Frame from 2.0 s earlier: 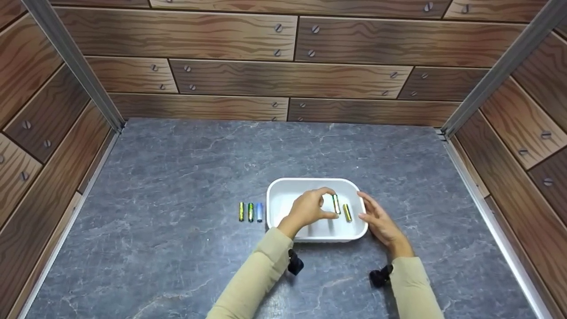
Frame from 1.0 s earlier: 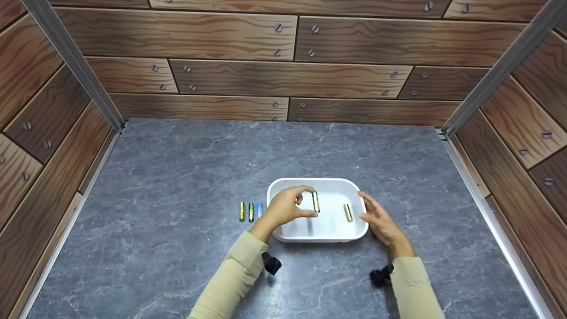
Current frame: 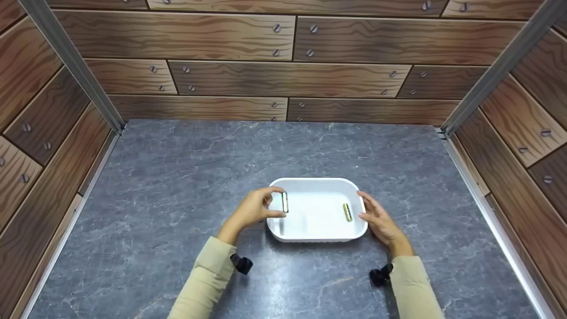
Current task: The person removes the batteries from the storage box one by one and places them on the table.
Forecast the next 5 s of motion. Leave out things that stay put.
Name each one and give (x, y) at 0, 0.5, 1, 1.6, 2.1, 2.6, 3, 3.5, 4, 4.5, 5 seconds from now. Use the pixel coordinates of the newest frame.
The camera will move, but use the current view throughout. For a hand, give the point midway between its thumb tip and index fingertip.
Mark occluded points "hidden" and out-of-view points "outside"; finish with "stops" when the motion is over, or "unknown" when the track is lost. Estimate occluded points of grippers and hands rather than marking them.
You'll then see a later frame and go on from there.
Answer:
green and gold battery: (285, 202) (263, 206) (244, 209) (235, 212) stops
left hand: (294, 207) (274, 210) (256, 214) (245, 216) (245, 215) (246, 213) (257, 205) (280, 203) (301, 204) (317, 206) (332, 209)

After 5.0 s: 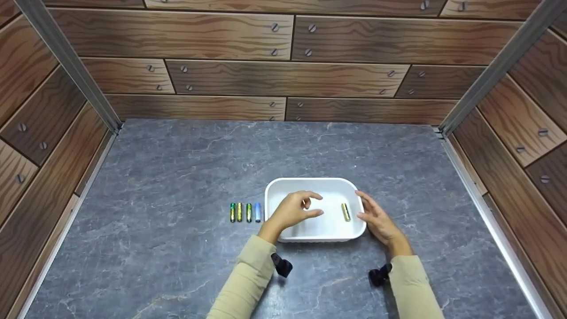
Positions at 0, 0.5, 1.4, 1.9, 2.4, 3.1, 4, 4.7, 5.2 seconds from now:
gold battery: (346, 212) (346, 212) (346, 212) (345, 211) (345, 211) (350, 208) (342, 202) (330, 200) (308, 203)
left hand: (330, 209) (339, 209) (351, 215) (352, 216) (352, 217) (357, 214) (350, 207) (338, 204) (318, 208)

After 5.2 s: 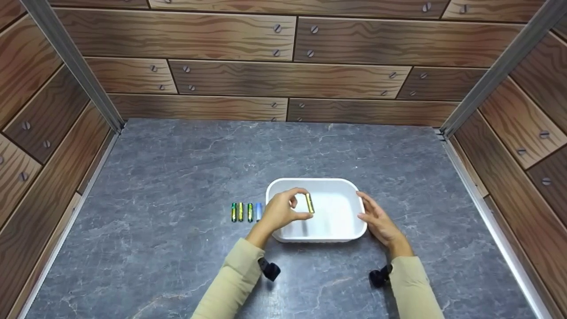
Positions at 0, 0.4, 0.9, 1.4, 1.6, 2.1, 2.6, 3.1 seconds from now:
gold battery: (309, 203) (299, 202) (283, 202) (269, 202) (261, 202) (250, 206) (245, 209) (242, 211)
left hand: (319, 208) (308, 207) (294, 206) (280, 206) (273, 206) (262, 211) (255, 213) (254, 214)

